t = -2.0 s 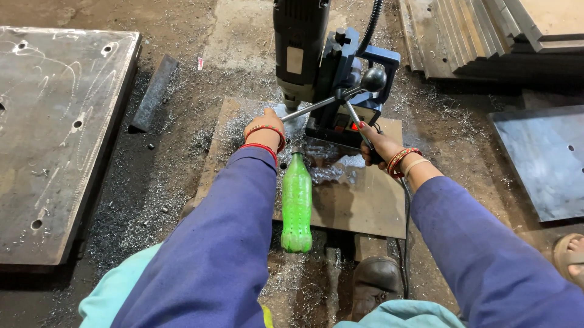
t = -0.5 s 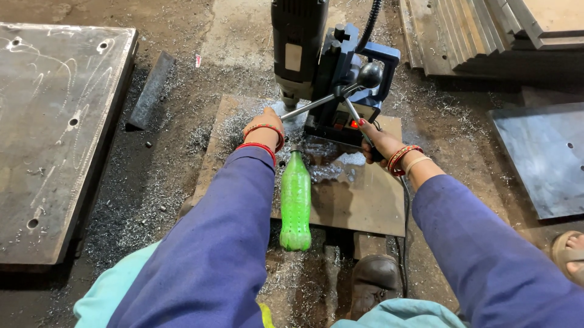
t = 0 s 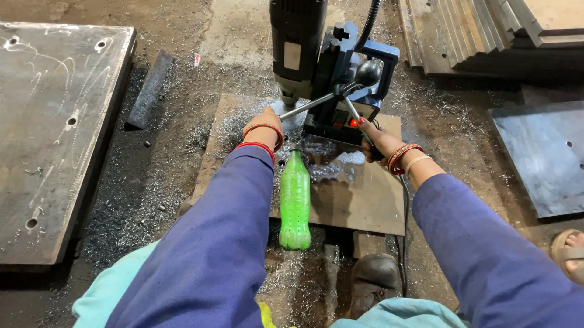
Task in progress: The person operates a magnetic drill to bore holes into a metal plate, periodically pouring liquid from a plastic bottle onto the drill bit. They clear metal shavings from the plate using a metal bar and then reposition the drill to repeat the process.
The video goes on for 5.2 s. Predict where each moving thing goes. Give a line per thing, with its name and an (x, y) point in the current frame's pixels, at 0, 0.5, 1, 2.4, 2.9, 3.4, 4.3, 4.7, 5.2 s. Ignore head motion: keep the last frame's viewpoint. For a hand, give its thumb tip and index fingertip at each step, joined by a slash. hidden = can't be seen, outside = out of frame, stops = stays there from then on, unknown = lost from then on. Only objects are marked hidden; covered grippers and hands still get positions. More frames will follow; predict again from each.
left hand: (273, 130)/(262, 112) (273, 128)/(262, 114) (274, 130)/(263, 115) (277, 133)/(262, 114) (277, 131)/(263, 117) (277, 137)/(264, 120) (278, 135)/(269, 127) (288, 142)/(281, 132) (276, 118)/(270, 111)
right hand: (360, 118)/(369, 146) (360, 117)/(369, 147) (361, 117)/(370, 146) (362, 117)/(374, 144) (362, 117)/(374, 144) (361, 116)/(375, 144) (363, 114)/(377, 141) (369, 112)/(380, 130) (374, 135)/(378, 151)

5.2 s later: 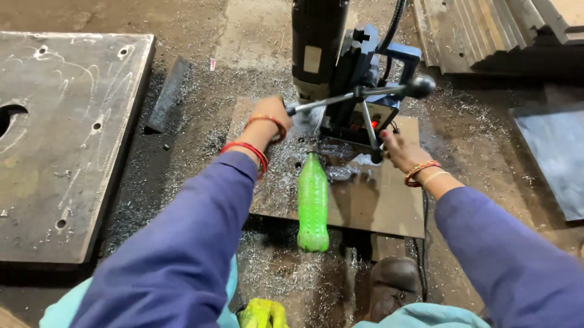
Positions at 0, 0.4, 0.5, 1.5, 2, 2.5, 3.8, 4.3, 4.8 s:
black and blue magnetic drill: (349, 71) (333, 52) (340, 56) (347, 60) (347, 62) (344, 65) (358, 63) (355, 64) (353, 64)
thin flat metal bar: (250, 165) (250, 165) (250, 165) (250, 165) (250, 165) (250, 165) (255, 166) (246, 129) (259, 124)
left hand: (287, 118)/(281, 111) (371, 50)/(367, 54) (418, 71)/(414, 72) (363, 162)/(357, 146) (364, 167)/(347, 126) (367, 168)/(356, 144) (258, 192)/(264, 195) (247, 158)/(256, 158) (261, 139)/(268, 140)
right hand: (386, 133)/(389, 149) (462, 118)/(446, 140) (487, 100)/(463, 121) (404, 107)/(432, 114) (403, 122)/(420, 121) (400, 123)/(418, 124) (412, 126)/(439, 132) (411, 127)/(436, 129) (409, 127)/(434, 129)

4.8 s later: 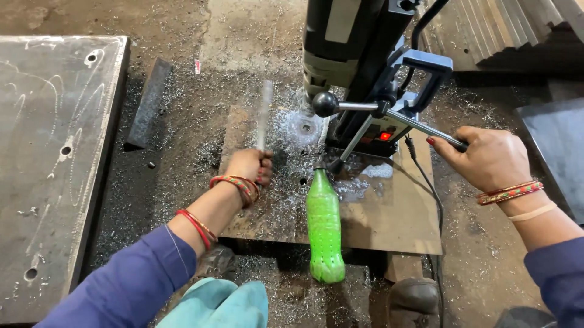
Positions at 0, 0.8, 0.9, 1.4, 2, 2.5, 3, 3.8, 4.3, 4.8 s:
thin flat metal bar: (262, 141) (258, 147) (275, 143) (284, 152) (288, 167) (293, 157) (252, 190) (239, 175) (199, 176) (163, 202)
left hand: (261, 153)/(270, 154) (246, 186)/(252, 195) (263, 183)/(271, 187) (274, 179)/(283, 182) (284, 188)/(287, 195) (291, 190)/(295, 195) (226, 210)/(224, 210) (211, 212)/(217, 193) (177, 219)/(175, 213) (218, 203)/(218, 151)
right hand: (432, 144)/(458, 144) (432, 143)/(457, 141) (433, 144)/(457, 143) (431, 143)/(455, 142) (431, 146)/(454, 147) (431, 146)/(453, 147) (430, 145)/(453, 147) (430, 146)/(457, 150) (432, 147)/(459, 151) (435, 148)/(463, 156)

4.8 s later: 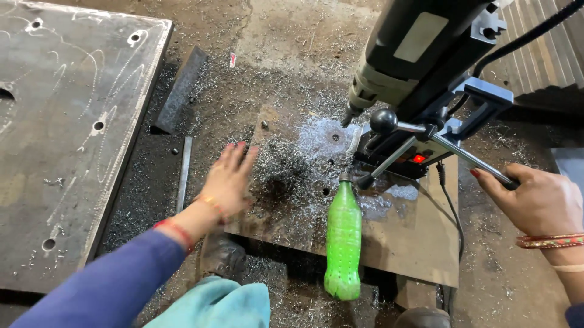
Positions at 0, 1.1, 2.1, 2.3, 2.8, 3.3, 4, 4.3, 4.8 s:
black and blue magnetic drill: (425, 87) hidden hidden (408, 86) (407, 94) (415, 97) stops
clump of metal shavings: (278, 169) outside hidden hidden hidden hidden hidden hidden hidden
left hand: (244, 200)/(252, 149) outside outside outside (364, 241)/(356, 230) (414, 212)/(400, 186) (444, 184)/(414, 170) (441, 184)/(409, 168) (449, 211)/(441, 197)

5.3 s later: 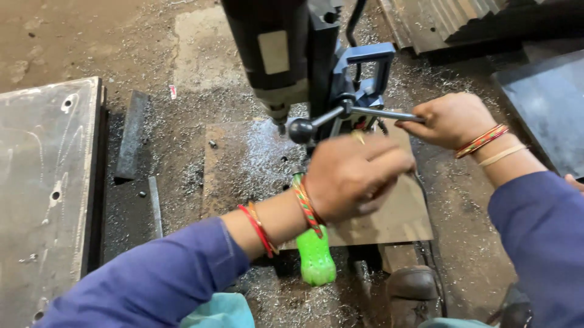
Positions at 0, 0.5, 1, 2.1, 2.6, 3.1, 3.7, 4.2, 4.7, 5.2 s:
black and blue magnetic drill: (321, 77) (323, 70) (329, 66) (362, 74) (361, 65) (367, 65) (373, 69) (370, 70) stops
left hand: (390, 168)/(403, 161) (270, 3)/outside outside (336, 9)/outside (338, 6)/(320, 6) (351, 11)/(328, 18) (307, 148)/(316, 140) (302, 139)/(317, 126) (282, 113)/(289, 87) (298, 131)/(308, 128)
right hand: (400, 127)/(417, 124) (395, 138)/(417, 145) (411, 131)/(440, 133) (444, 139)/(479, 141) (447, 122)/(481, 125) (456, 117)/(488, 120) (457, 117)/(488, 115) (452, 115)/(482, 112) (453, 115)/(477, 113) (456, 119)/(478, 118)

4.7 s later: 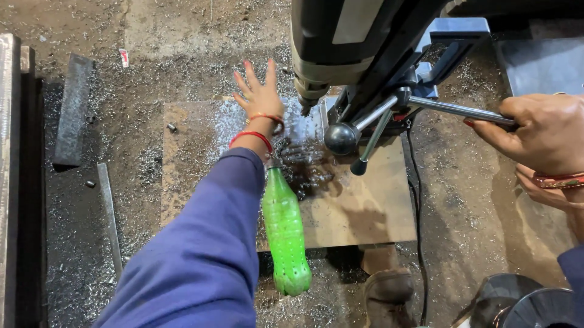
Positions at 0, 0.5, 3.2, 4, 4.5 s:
black and blue magnetic drill: (376, 55) (375, 58) (378, 38) (379, 43) (384, 56)
left hand: (264, 95)/(274, 62) (283, 117)/(294, 114) outside outside (353, 7)/outside
right hand: (472, 124)/(499, 123) (474, 128)/(498, 129) (457, 120)/(497, 129) (453, 126)/(493, 134) (452, 92)/(488, 78)

